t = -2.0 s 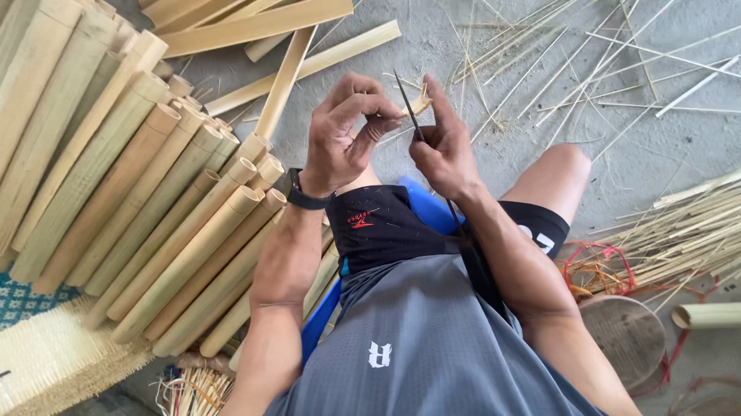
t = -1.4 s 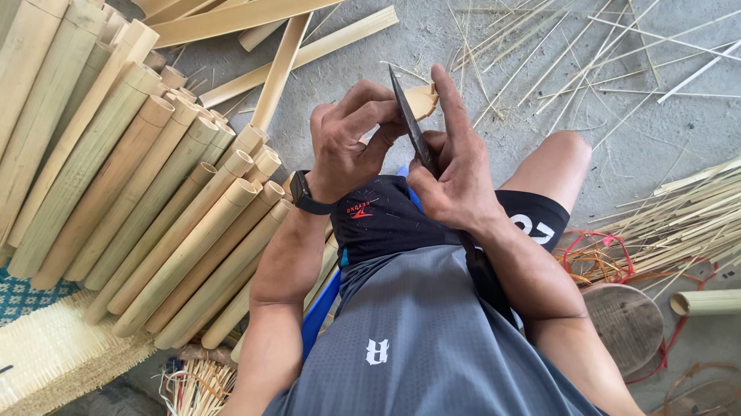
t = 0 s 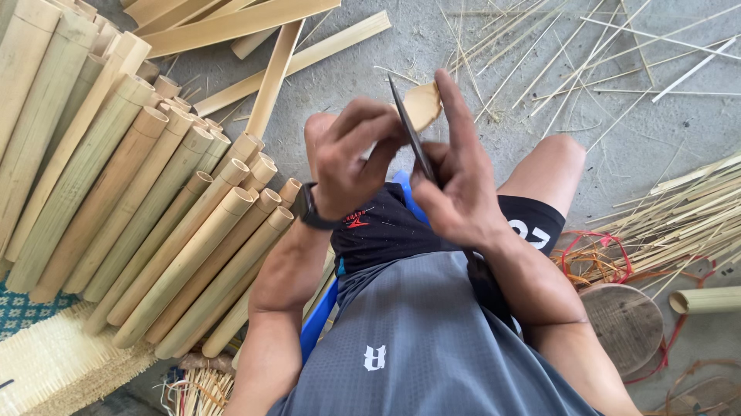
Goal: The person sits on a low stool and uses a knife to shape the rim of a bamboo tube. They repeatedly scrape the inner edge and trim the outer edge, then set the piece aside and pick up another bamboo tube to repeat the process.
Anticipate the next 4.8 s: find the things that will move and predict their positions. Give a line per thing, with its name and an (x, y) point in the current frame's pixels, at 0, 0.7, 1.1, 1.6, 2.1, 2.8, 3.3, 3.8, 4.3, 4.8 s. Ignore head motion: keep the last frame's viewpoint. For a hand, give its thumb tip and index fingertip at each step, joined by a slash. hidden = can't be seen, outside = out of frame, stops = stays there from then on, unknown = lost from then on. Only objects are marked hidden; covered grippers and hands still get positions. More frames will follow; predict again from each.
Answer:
dark-bladed knife: (433, 179) (433, 174) (432, 171) (436, 159) (438, 163) (428, 168) (425, 166) (434, 158) (422, 173) (429, 167)
curved split bamboo section: (421, 105) (423, 98) (423, 96) (429, 81) (426, 80) (423, 89) (416, 82) (416, 64) (415, 79) (419, 76)
left hand: (413, 131)/(409, 122) (409, 127)/(403, 122) (414, 125)/(410, 113) (405, 120)/(398, 115) (405, 121)/(394, 113) (403, 125)/(402, 112) (394, 119)/(392, 114) (394, 111)/(388, 108) (396, 118)/(397, 107) (404, 120)/(399, 109)
right hand: (423, 178)/(455, 72) (431, 175)/(458, 77) (425, 171)/(457, 70) (423, 163)/(451, 62) (435, 173)/(455, 76) (419, 171)/(452, 68) (418, 168)/(441, 58) (425, 166)/(440, 68) (418, 177)/(446, 72) (421, 170)/(452, 69)

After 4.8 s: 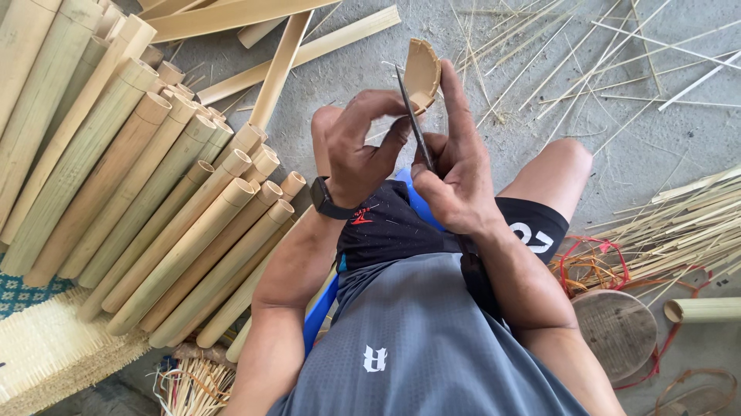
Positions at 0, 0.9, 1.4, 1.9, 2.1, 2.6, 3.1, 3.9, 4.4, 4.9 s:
dark-bladed knife: (432, 169) (418, 177) (493, 189) (508, 193) (500, 195) (489, 200) (463, 194) (485, 204) (517, 202) (520, 191)
curved split bamboo section: (421, 76) (364, 93) (108, 60) (172, 30) hidden hidden hidden hidden hidden hidden
hollow bamboo tube: (232, 310) (232, 310) (232, 310) (232, 310) (232, 310) (232, 310) (208, 272) (142, 157) (248, 132) (440, 86)
thin bamboo strip: hidden (312, 162) outside outside (482, 22) hidden hidden hidden hidden hidden
left hand: (408, 121)/(403, 109) (340, 144)/(337, 139) outside outside (539, 43)/(580, 34) (302, 194)/(276, 166) (304, 227)/(284, 201) (142, 153)/(59, 104) unknown
right hand: (424, 172)/(457, 71) (397, 150)/(406, 89) (486, 139)/(514, 106) (505, 133)/(531, 107) (492, 136)/(500, 123) (473, 140)/(464, 131) (446, 147)/(434, 138) (473, 164)/(458, 144) (510, 166)/(495, 115) (513, 181)/(517, 100)

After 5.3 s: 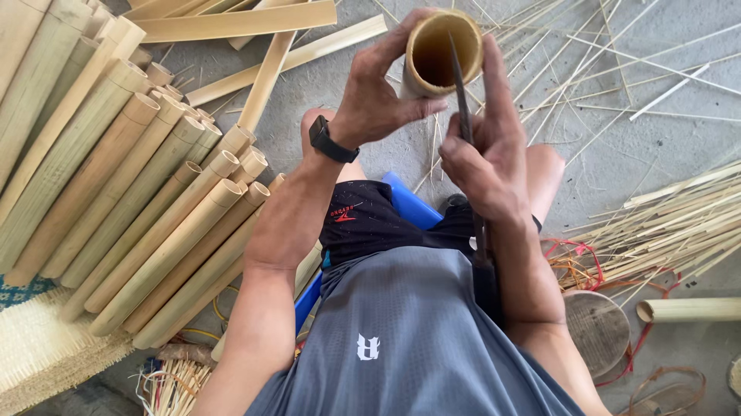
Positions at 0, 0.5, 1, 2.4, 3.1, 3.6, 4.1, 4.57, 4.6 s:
dark-bladed knife: (470, 150) (467, 162) (463, 171) (452, 158) (444, 157) (444, 166) (463, 187) (444, 162) (447, 162)
hollow bamboo tube: (440, 60) (446, 51) (464, 45) (438, 67) (434, 62) (429, 71) (432, 92) (421, 66) (423, 66)
left hand: (447, 107)/(434, 11) (448, 88)/(438, 53) (464, 64)/(451, 44) (433, 112)/(438, 86) (427, 111)/(420, 93) (424, 119)/(424, 97) (436, 135)/(429, 111) (421, 113)/(418, 93) (421, 114)/(418, 94)
right hand: (441, 138)/(498, 19) (452, 141)/(483, 54) (447, 123)/(466, 56) (446, 156)/(493, 56) (434, 146)/(458, 60) (438, 163)/(477, 62) (442, 172)/(481, 62) (436, 156)/(450, 76) (438, 158)/(455, 73)

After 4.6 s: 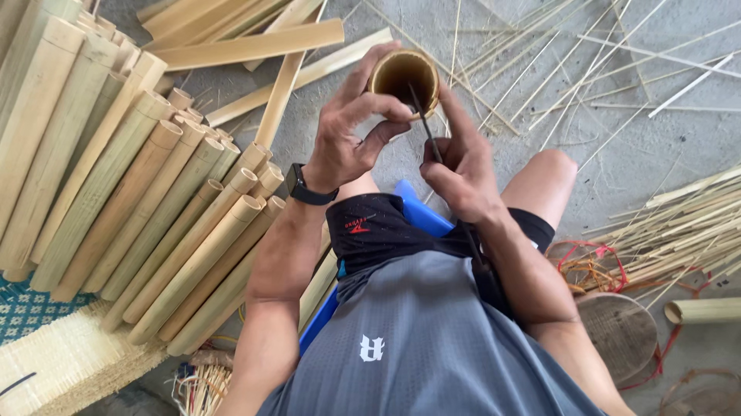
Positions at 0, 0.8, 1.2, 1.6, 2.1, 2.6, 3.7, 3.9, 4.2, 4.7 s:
dark-bladed knife: (442, 171) (441, 185) (428, 166) (433, 177) (428, 173) (426, 162) (458, 162) (434, 169) (435, 164) (425, 161)
hollow bamboo tube: (405, 86) (410, 100) (396, 81) (407, 92) (401, 91) (398, 73) (378, 57) (381, 59) (384, 55) (386, 51)
left hand: (412, 128)/(406, 110) (415, 139)/(406, 125) (404, 126)/(393, 112) (410, 132)/(407, 110) (410, 130)/(405, 111) (399, 115)/(387, 101) (372, 73)/(369, 57) (377, 69)/(374, 56) (381, 75)/(378, 61) (396, 64)/(369, 56)
right hand: (433, 168)/(444, 86) (426, 182)/(455, 71) (416, 154)/(427, 90) (428, 175)/(459, 78) (421, 175)/(451, 72) (413, 148)/(436, 66) (441, 153)/(457, 69) (421, 160)/(428, 82) (422, 159)/(426, 78) (403, 127)/(418, 50)

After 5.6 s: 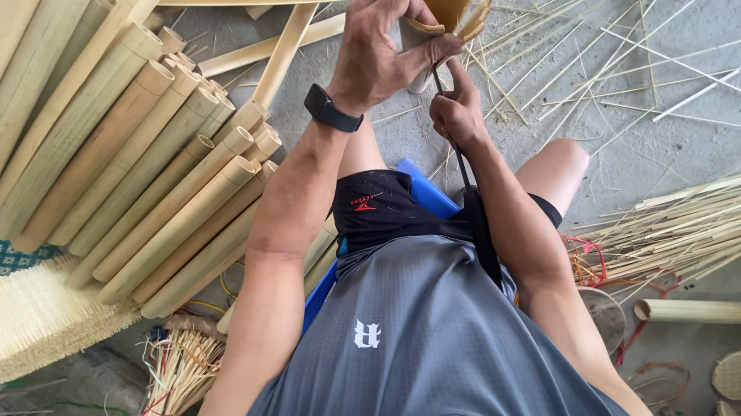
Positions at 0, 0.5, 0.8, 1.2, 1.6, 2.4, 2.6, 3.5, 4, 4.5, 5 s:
dark-bladed knife: (455, 148) (447, 144) (446, 138) (459, 158) (502, 155) (456, 149) (456, 148) (453, 147) (454, 148) (443, 147) (446, 150)
hollow bamboo tube: (440, 25) (425, 26) (416, 27) (418, 25) (423, 33) (439, 46) (441, 47) (434, 54) (437, 55) (429, 49) (425, 54)
right hand: (434, 103)/(440, 51) (435, 127)/(447, 57) (433, 124)/(445, 49) (441, 126)/(461, 36) (482, 135)/(524, 24) (449, 145)/(498, 46) (449, 145)/(495, 38) (449, 148)/(490, 42) (445, 147)/(492, 32) (426, 120)/(438, 69) (439, 149)/(478, 44)

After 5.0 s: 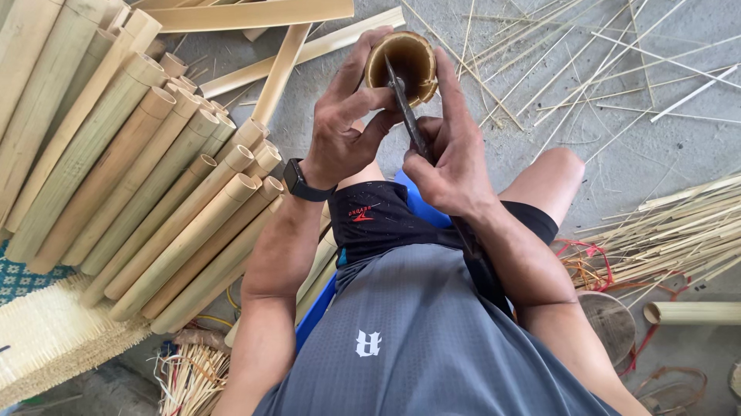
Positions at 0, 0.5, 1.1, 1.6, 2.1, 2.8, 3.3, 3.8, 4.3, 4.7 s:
dark-bladed knife: (428, 162) (433, 178) (427, 162) (425, 163) (425, 154) (423, 166) (425, 156) (426, 165) (422, 164) (425, 159)
hollow bamboo tube: (402, 70) (402, 89) (394, 72) (394, 73) (394, 69) (393, 77) (394, 63) (394, 77) (392, 78) (391, 71)
left hand: (405, 117)/(405, 98) (407, 122)/(399, 111) (399, 115)/(391, 100) (403, 122)/(397, 104) (396, 117)/(388, 105) (400, 121)/(395, 102) (400, 109)/(389, 95) (401, 122)/(397, 100) (405, 120)/(399, 97) (405, 115)/(393, 99)
right hand: (422, 161)/(453, 58) (417, 162)/(443, 54) (421, 164)/(442, 61) (414, 165)/(444, 52) (404, 133)/(408, 85) (415, 167)/(443, 61) (406, 128)/(402, 77) (420, 164)/(447, 56) (418, 167)/(444, 58) (403, 137)/(404, 75)

